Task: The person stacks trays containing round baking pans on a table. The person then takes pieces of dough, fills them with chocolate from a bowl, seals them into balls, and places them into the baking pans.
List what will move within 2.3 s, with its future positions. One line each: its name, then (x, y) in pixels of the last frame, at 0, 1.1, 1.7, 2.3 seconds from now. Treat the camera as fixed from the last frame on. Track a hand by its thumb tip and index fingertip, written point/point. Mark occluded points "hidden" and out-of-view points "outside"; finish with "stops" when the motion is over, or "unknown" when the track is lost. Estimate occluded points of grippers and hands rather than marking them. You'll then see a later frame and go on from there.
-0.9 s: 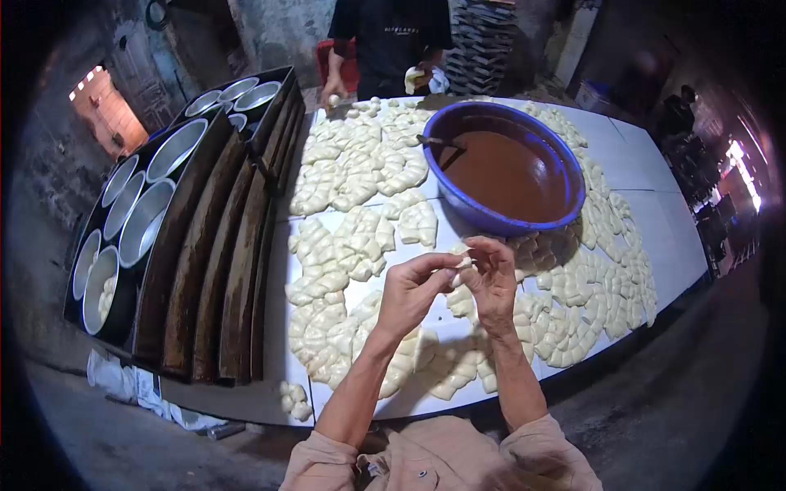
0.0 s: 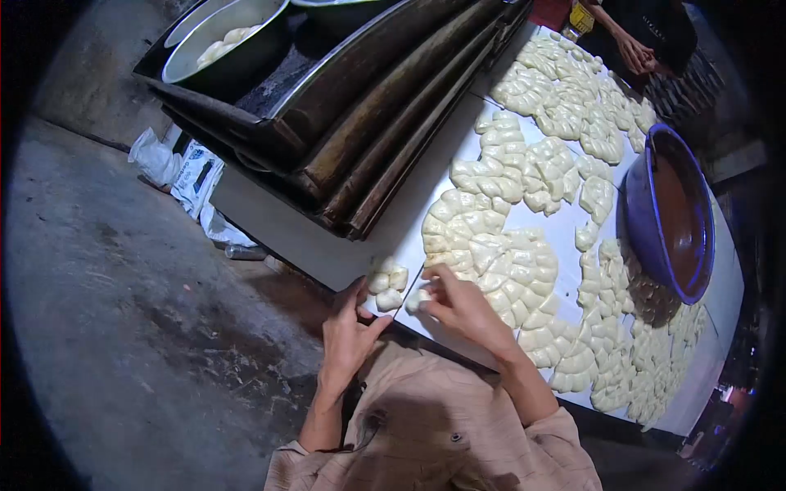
small sealed dough ball: (418, 300) (400, 300) stops
pale dough piece: (586, 236) (602, 234) (622, 243) (649, 263)
left hand: (384, 314)/(362, 279) (396, 274)/(384, 250) (601, 249)/(609, 230) (591, 245)/(595, 234)
right hand: (428, 305)/(432, 279) (586, 249)/(593, 242) (627, 241)/(621, 233) (643, 266)/(642, 258)

